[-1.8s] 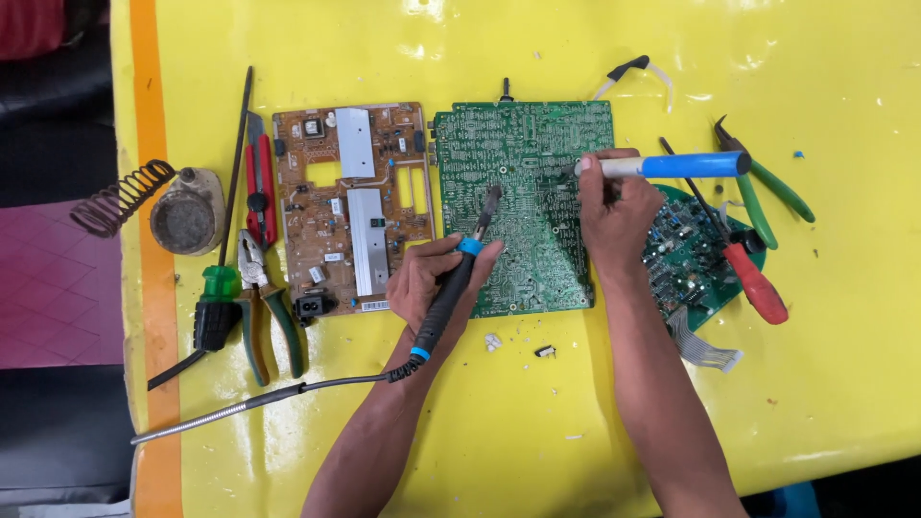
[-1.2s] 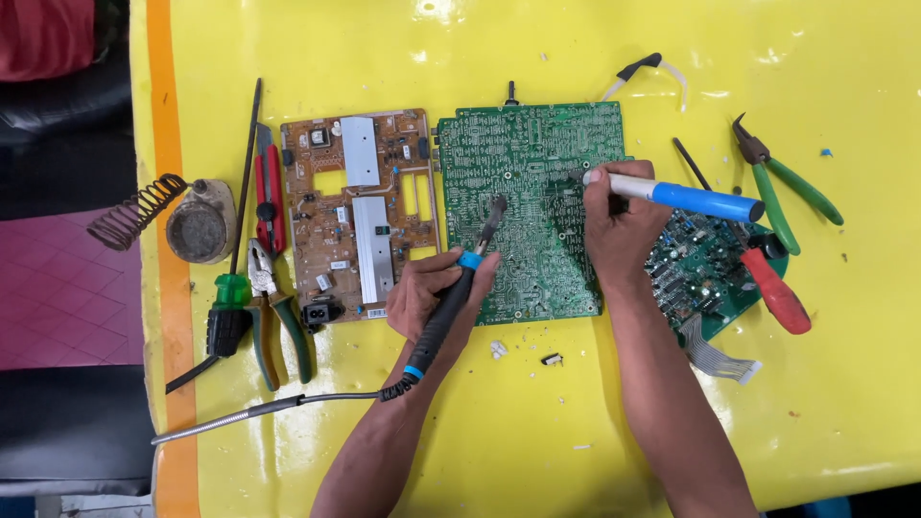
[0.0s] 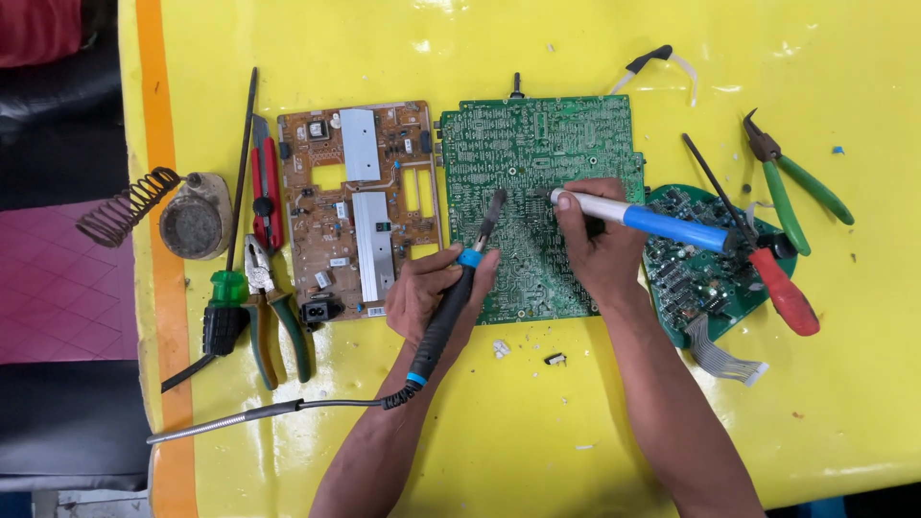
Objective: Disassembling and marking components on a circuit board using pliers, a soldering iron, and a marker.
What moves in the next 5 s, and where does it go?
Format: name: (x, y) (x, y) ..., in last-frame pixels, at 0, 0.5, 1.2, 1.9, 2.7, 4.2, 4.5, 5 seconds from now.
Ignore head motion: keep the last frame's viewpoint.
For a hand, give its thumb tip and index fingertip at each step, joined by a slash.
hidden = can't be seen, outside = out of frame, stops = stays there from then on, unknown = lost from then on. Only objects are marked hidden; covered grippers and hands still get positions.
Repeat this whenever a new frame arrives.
black and blue soldering iron: (456, 295) (456, 289) (452, 291) (454, 293) (446, 293) (441, 292) stops
blue and white marker: (638, 217) (618, 229) (615, 225) (609, 228) (610, 212) (596, 223) (594, 219) (597, 214)
left hand: (493, 260)/(464, 277) (494, 254)/(462, 275) (488, 255)/(456, 280) (486, 254)/(457, 283) (475, 254)/(448, 278) stops
right hand: (563, 196)/(565, 191) (558, 196)/(558, 191) (558, 200)/(561, 194) (545, 204)/(552, 196) (543, 198)/(548, 195) (528, 204)/(532, 194) stops

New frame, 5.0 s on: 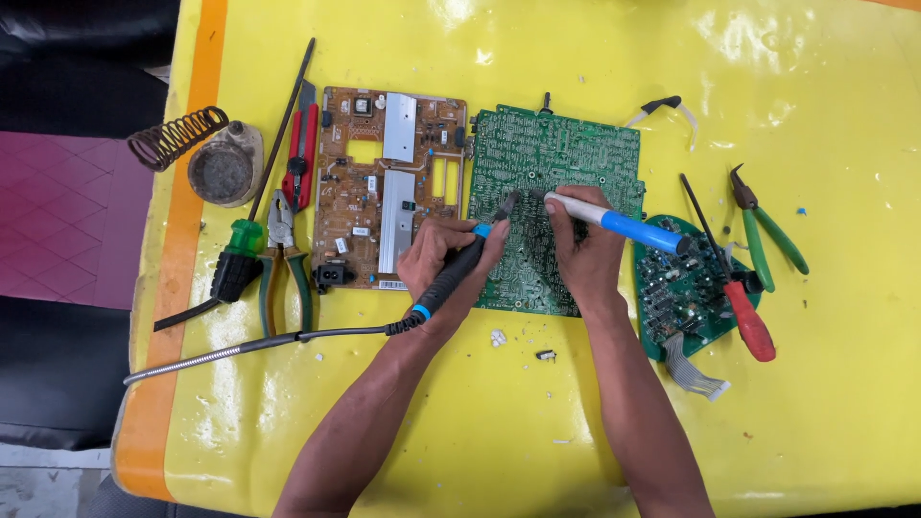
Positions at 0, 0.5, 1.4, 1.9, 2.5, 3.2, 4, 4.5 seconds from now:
blue and white marker: (612, 220) (620, 226) (647, 220) (642, 221) (645, 221) (627, 224) stops
right hand: (550, 198)/(556, 194) (568, 196)/(570, 191) (605, 191)/(596, 194) (596, 190)/(596, 192) (599, 189)/(597, 189) (583, 195)/(591, 189) stops

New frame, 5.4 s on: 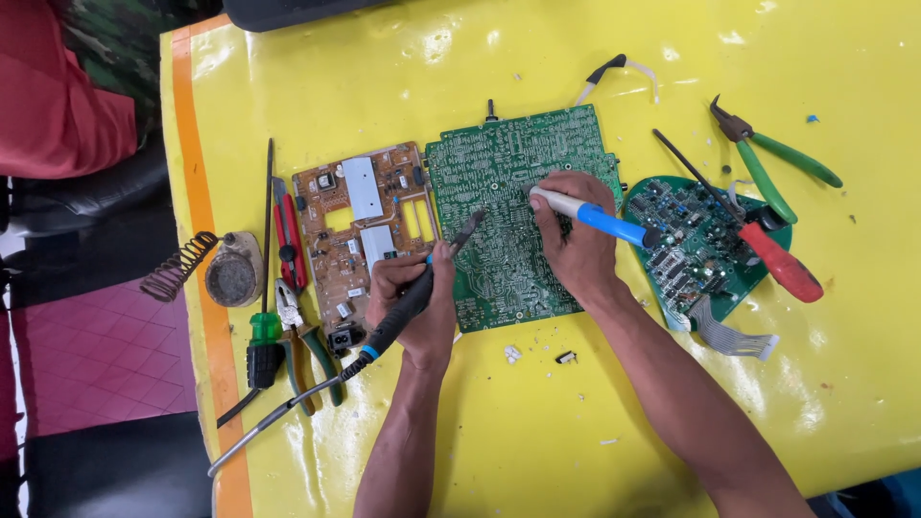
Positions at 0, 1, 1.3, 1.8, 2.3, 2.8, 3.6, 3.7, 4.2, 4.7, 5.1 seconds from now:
blue and white marker: (587, 213) (581, 215) (585, 212) (604, 207) (620, 191) (617, 197) (607, 208) (603, 203) (591, 210) (592, 212) (601, 209)
right hand: (535, 196)/(541, 188) (533, 197)/(539, 190) (532, 196)/(540, 189) (550, 189)/(550, 180) (558, 180)/(558, 178) (554, 182)/(555, 178) (553, 185)/(553, 176) (545, 187)/(549, 179) (533, 201)/(540, 187) (534, 198)/(541, 187) (541, 196)/(544, 187)

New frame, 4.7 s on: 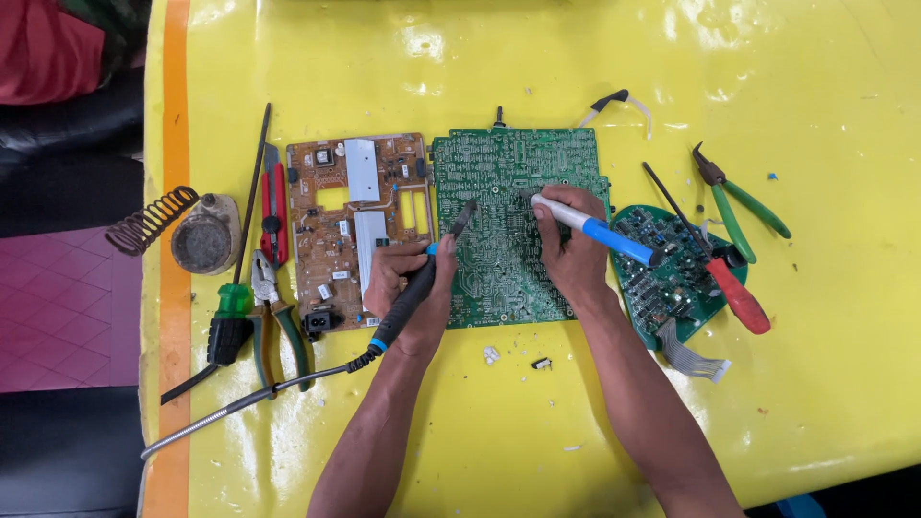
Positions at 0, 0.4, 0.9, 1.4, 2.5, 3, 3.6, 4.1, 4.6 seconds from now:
blue and white marker: (590, 227) (598, 226) (604, 221) (612, 218) (644, 208) (636, 212) (611, 222) (594, 223) (595, 226)
right hand: (538, 207)/(545, 197) (545, 205)/(548, 197) (550, 201)/(552, 195) (559, 196)/(559, 192) (587, 187)/(586, 183) (579, 189)/(579, 187) (551, 201)/(554, 200) (535, 209)/(544, 204) (537, 209)/(542, 205)

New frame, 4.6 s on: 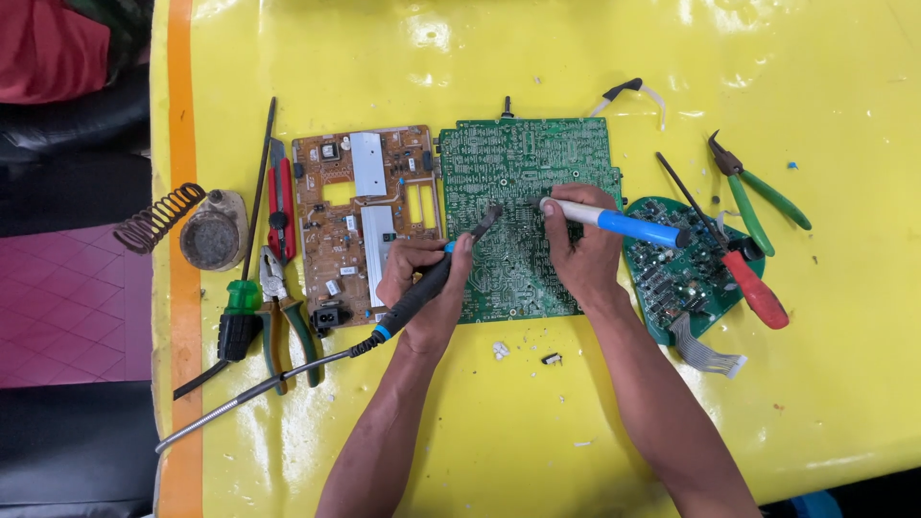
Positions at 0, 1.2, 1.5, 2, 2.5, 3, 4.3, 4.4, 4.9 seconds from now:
blue and white marker: (607, 220) (603, 222) (605, 227) (607, 229) (601, 222) (594, 227) (590, 229) (595, 236) (592, 237)
right hand: (548, 203)/(553, 199) (550, 208)/(557, 201) (554, 207)/(560, 202) (552, 213)/(556, 204) (545, 214)/(547, 208) (539, 216)/(545, 208) (530, 218)/(536, 211) stops

